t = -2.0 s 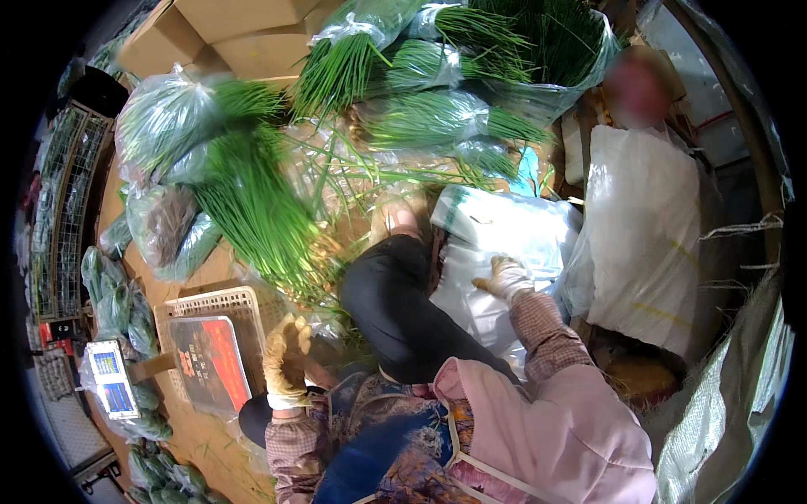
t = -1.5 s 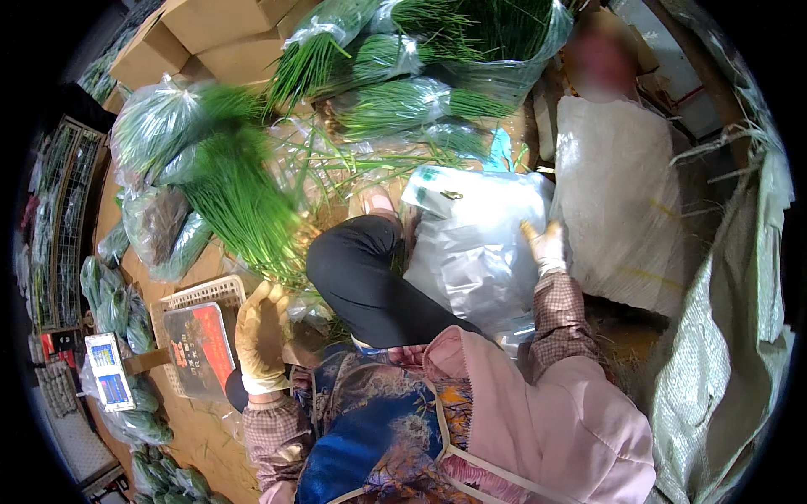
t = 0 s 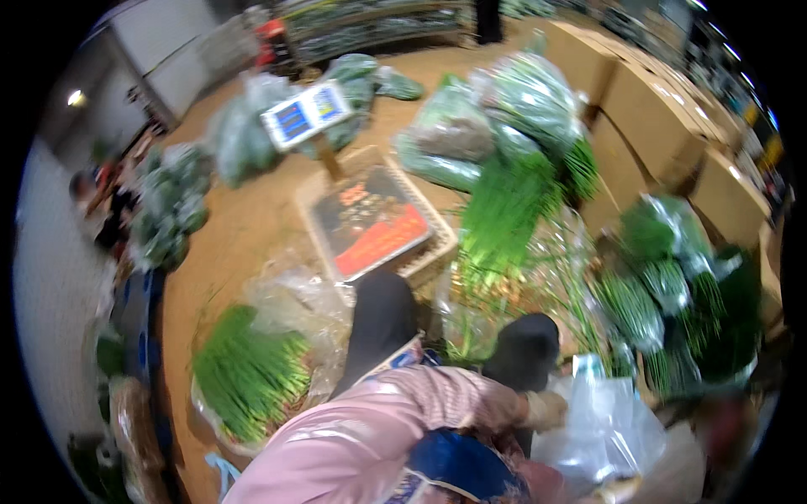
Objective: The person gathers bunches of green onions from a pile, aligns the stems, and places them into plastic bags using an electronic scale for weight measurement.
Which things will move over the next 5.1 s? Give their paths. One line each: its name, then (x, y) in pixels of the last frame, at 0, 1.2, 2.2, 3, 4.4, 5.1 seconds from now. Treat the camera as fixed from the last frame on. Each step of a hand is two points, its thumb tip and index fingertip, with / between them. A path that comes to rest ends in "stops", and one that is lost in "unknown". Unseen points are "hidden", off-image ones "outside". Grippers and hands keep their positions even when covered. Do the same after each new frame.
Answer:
clear plastic bag: (603, 431) (343, 288) (446, 300) (507, 273) (377, 200) (377, 200)
left hand: (560, 425)/(553, 424) (323, 281)/(354, 273) (490, 323)/(492, 299) (440, 298)/(450, 266) (355, 191)/(335, 159) (408, 216)/(414, 195)
right hand: (630, 450)/(635, 448) (460, 304)/(437, 339) (493, 294)/(498, 285) (564, 271)/(551, 258) (452, 298)/(457, 266) (476, 292)/(486, 298)

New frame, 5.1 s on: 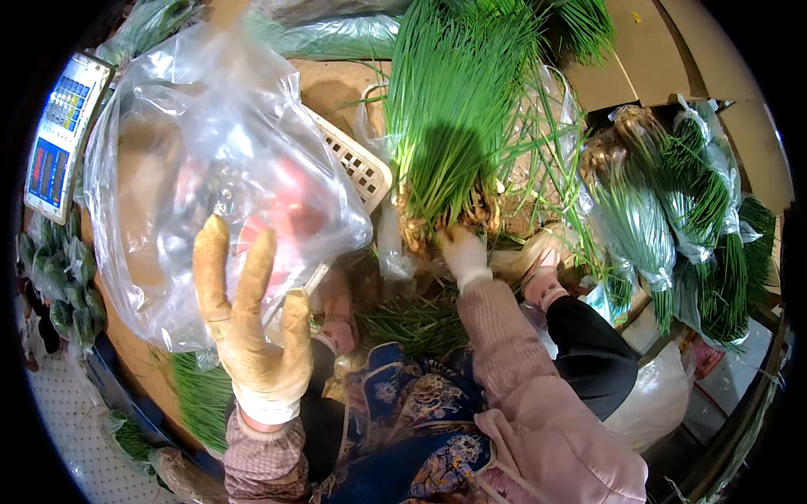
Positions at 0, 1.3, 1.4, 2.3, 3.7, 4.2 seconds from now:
bunch of green onions: (451, 164) (455, 213) (452, 226) (455, 299) (438, 312) (407, 332)
left hand: (281, 290)/(267, 236) (435, 281)/(450, 299) (431, 307)/(444, 325) (430, 374)/(449, 353) (442, 393)/(455, 373) (428, 384)/(438, 362)
right hand: (436, 236)/(451, 231) (421, 318)/(438, 306) (420, 329)/(429, 317) (456, 340)/(443, 316) (450, 344)/(449, 335) (511, 314)/(504, 318)

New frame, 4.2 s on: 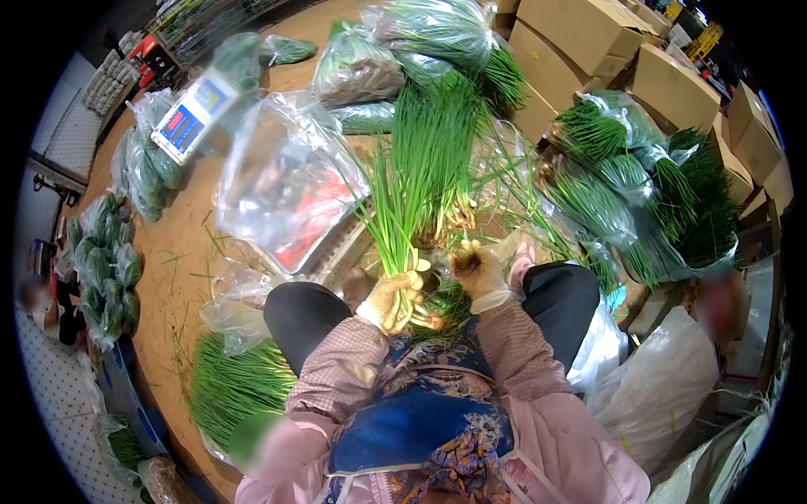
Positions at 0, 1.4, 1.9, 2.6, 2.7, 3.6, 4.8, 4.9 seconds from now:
bunch of green onions: (395, 229) (428, 227) (419, 220) (452, 215) (452, 217) (422, 176) (325, 157) (325, 157)
left hand: (413, 277)/(420, 265) (435, 298)/(443, 267) (423, 283)/(431, 261) (447, 282)/(451, 289) (453, 297)/(456, 298) (234, 181)/(207, 177) (371, 178)/(376, 158) (375, 178)/(380, 158)
right hand: (473, 242)/(468, 245) (458, 180)/(458, 190) (532, 157)/(530, 166) (447, 251)/(427, 248) (447, 251)/(424, 250) (393, 186)/(381, 167) (434, 236)/(454, 237) (437, 237)/(454, 237)

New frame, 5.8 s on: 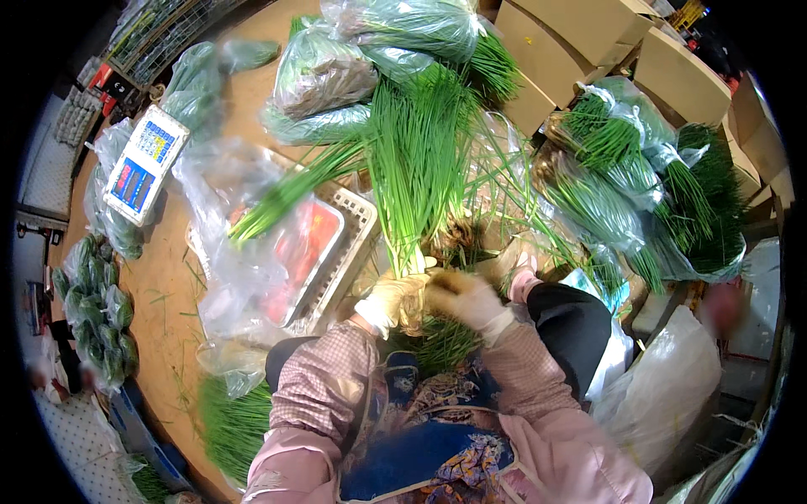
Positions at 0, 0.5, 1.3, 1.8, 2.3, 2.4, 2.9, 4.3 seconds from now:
bunch of green onions: (406, 208) (411, 237) (413, 236) (414, 232) (396, 242) (399, 242) (403, 237) (433, 239)
left hand: (427, 274)/(431, 261) (424, 313)/(419, 290) (420, 315)/(419, 300) (412, 310)/(407, 293) (407, 306)/(405, 290) (409, 306)/(407, 290) (403, 308)/(400, 285) (426, 337)/(424, 326)
right hand: (431, 290)/(436, 272) (438, 311)/(439, 302) (421, 287)/(439, 260) (415, 264)/(428, 250) (448, 379)/(446, 374) (454, 351)/(457, 336) (442, 382)/(439, 366) (443, 296)/(421, 294)

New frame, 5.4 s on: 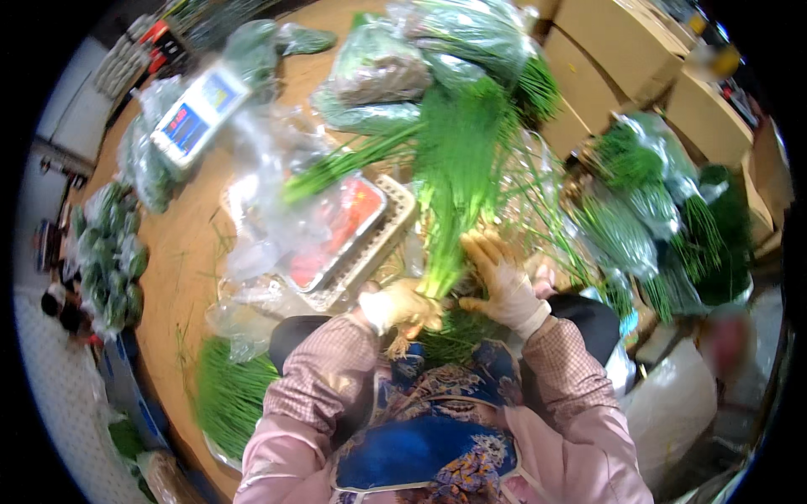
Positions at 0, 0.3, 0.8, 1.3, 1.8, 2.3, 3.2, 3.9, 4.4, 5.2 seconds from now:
bunch of green onions: (448, 233) (475, 199) (354, 183) (343, 176) stops
bunch of green onions: hidden hidden hidden (476, 189) (480, 190) (473, 190) (498, 193) (423, 225) (439, 228) (528, 181)
left hand: (440, 311)/(443, 304) (341, 191)/(307, 166) (283, 182)/(266, 166) (386, 212)/(395, 187) (415, 218)/(424, 200) (419, 221)/(428, 204) (459, 256)/(453, 237) (436, 295)/(454, 288) (434, 318)/(455, 318) (323, 185)/(264, 168)
right hand: (463, 296)/(461, 247) (439, 205)/(427, 198) (267, 208)/(263, 201) (453, 237)/(484, 226) (479, 245)/(489, 235) (452, 238)/(470, 241) (474, 247)/(469, 235) (476, 278)/(475, 268) (505, 290)/(499, 279) (474, 193)/(459, 186)

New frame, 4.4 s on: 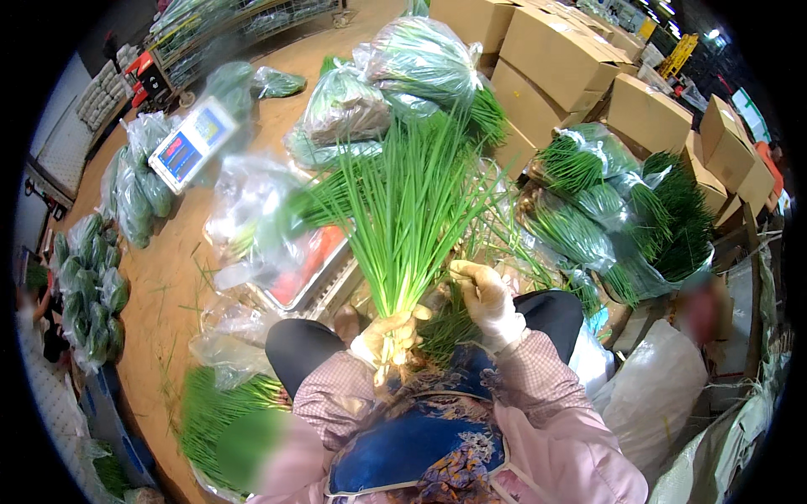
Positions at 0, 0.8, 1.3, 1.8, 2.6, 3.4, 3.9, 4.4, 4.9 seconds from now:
bunch of green onions: (403, 239) (478, 193) (335, 200) (325, 194) stops
bunch of green onions: hidden hidden hidden hidden (468, 199) (454, 193) (439, 203) (411, 210) (400, 225)
left hand: (406, 313)/(424, 314) (304, 205)/(254, 189) (260, 214)/(248, 197) (299, 200)/(293, 175) (372, 222)/(378, 205) (393, 227)/(395, 209) (441, 260)/(443, 265) (406, 256)/(422, 253) (413, 283)/(422, 272)
right hand: (465, 281)/(458, 271) (431, 208)/(418, 203) (264, 221)/(259, 206) (404, 252)/(406, 242) (477, 234)/(479, 228) (464, 244)/(456, 234) (420, 284)/(423, 273) (453, 315)/(449, 313) (459, 325)/(460, 314)

